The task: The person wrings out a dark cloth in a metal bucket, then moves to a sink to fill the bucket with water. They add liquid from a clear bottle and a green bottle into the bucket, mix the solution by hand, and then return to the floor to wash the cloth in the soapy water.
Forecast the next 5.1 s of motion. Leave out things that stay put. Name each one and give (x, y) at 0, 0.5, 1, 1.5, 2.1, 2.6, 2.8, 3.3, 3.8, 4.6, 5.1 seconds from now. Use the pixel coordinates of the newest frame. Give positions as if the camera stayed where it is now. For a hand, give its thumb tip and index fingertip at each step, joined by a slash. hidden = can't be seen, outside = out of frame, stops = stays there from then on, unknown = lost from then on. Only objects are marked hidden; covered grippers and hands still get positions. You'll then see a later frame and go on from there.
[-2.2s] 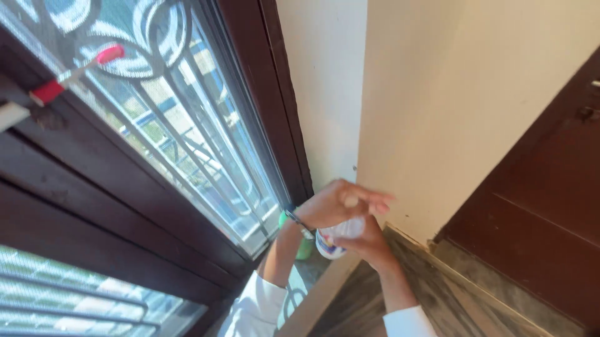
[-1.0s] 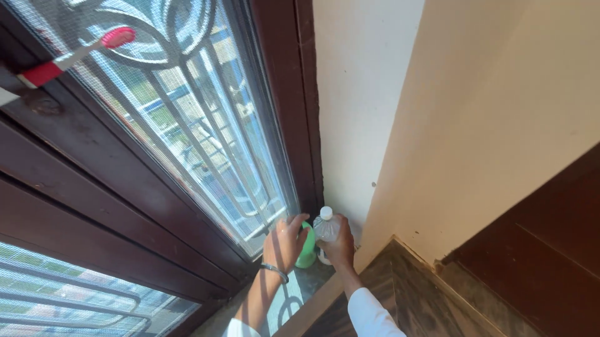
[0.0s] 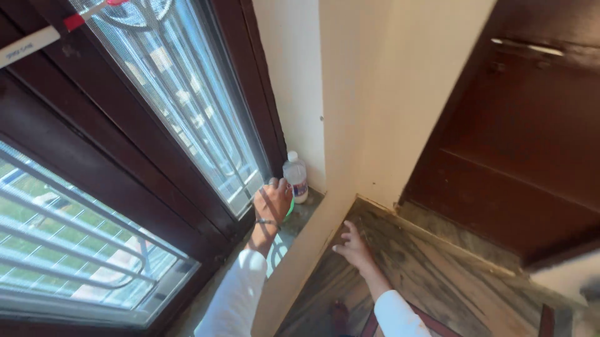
green plastic bottle: (289, 204) (416, 310) outside outside hidden hidden outside hidden hidden hidden hidden
black bottle cap: hidden (404, 257) outside outside outside outside outside outside outside outside outside
left hand: (290, 187)/(284, 187) (422, 254)/(410, 253) outside outside outside outside outside outside outside outside unknown
right hand: (333, 247)/(346, 221) (390, 313)/(413, 255) outside outside unknown

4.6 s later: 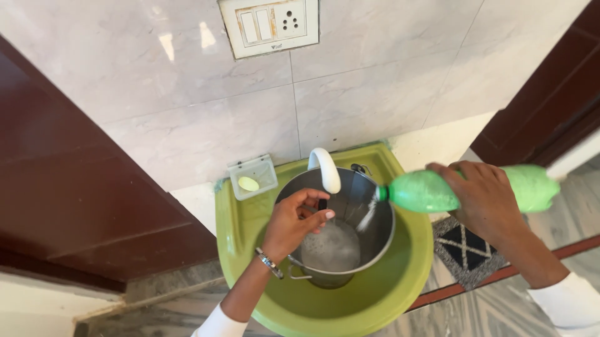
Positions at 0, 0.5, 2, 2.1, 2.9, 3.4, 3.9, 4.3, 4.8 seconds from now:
green plastic bottle: (467, 190) (443, 254) outside outside outside outside outside outside outside
black bottle cap: (322, 204) (387, 234) hidden hidden outside outside outside outside hidden
left hand: (332, 212)/(327, 198) (373, 228)/(369, 205) outside outside outside outside outside outside outside
right hand: (450, 208)/(430, 166) (421, 273)/(412, 205) outside outside outside outside outside outside outside

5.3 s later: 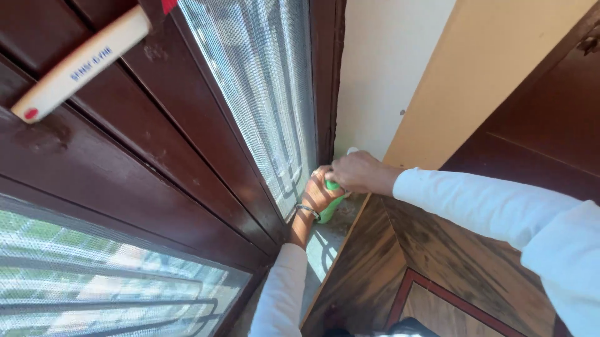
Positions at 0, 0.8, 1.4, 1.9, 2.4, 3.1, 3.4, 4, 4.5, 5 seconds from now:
green plastic bottle: (330, 199) (324, 201) (331, 202) (340, 190) (345, 173) (421, 206) hidden hidden hidden hidden
black bottle cap: hidden hidden hidden (338, 166) (344, 153) (410, 175) hidden hidden hidden hidden
left hand: (343, 189)/(335, 173) (336, 189)/(333, 178) (338, 193)/(332, 172) (345, 195)/(330, 165) (345, 181)/(329, 153) (582, 235)/outside outside outside outside outside
right hand: (336, 180)/(336, 175) (326, 178)/(320, 172) (332, 189)/(331, 169) (351, 162)/(338, 147) (347, 156)/(340, 151) outside/(595, 227) outside outside outside outside

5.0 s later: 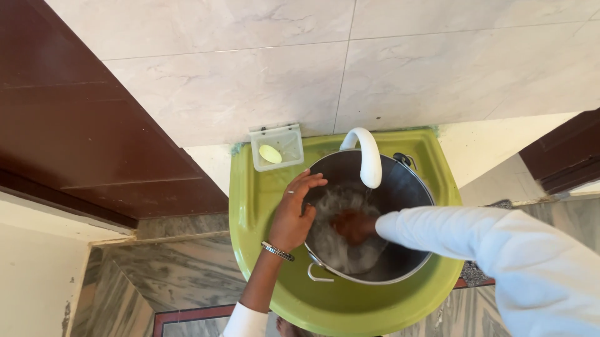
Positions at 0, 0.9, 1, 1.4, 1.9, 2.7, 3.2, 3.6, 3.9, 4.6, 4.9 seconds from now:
left hand: (308, 211)/(323, 185) (341, 253)/(347, 238) (341, 250)/(346, 234) (336, 245)/(340, 238) (344, 239)/(344, 233) (346, 250)/(355, 246) (347, 256)/(347, 250) (345, 257)/(342, 252) (349, 257)/(344, 252) (337, 234)/(334, 229) (350, 212)/(345, 207)
right hand: (354, 265)/(336, 248) (401, 202)/(390, 196) (401, 200)/(391, 195) (401, 201)/(391, 195) (400, 198)/(390, 194) (403, 200)/(393, 195) (402, 199)/(393, 194) (403, 199)/(394, 195) (404, 200)/(394, 196) (403, 200)/(394, 195) (398, 198)/(391, 193)

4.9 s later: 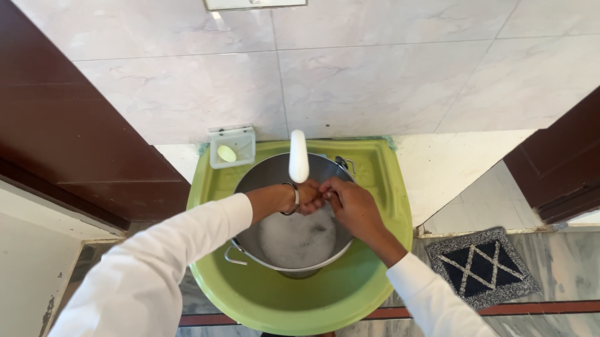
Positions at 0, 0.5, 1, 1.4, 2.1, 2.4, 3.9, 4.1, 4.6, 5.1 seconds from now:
left hand: (313, 218)/(311, 213) (268, 195)/(277, 180) (259, 196)/(275, 185) stops
right hand: (329, 194)/(324, 189) (282, 203)/(279, 204) (283, 243)/(285, 240) (285, 244)/(288, 239) (281, 250)/(285, 240) (277, 250)/(284, 237) (283, 246)/(282, 237) (286, 244)/(284, 238) (286, 236)/(289, 233) (289, 241)/(290, 239)

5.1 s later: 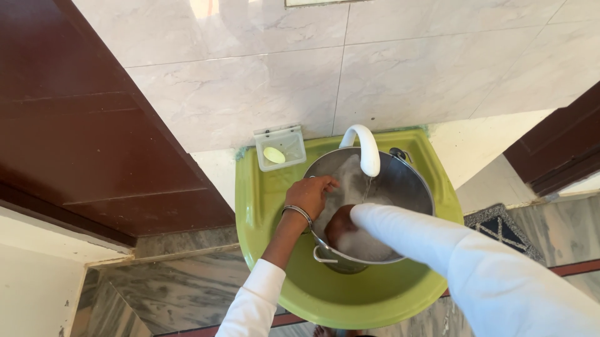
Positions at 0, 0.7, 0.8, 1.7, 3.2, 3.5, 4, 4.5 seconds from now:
left hand: (319, 193)/(334, 186) (318, 194)/(334, 187) (319, 193)/(334, 187) (349, 213)/(358, 207) (339, 244)/(335, 241) (343, 242)/(337, 237) (342, 247)/(334, 241) (335, 248)/(331, 242)
right hand: (329, 238)/(327, 236) (341, 243)/(336, 244) (345, 232)/(339, 236) (392, 183)/(385, 171) (395, 173)/(391, 166) stops

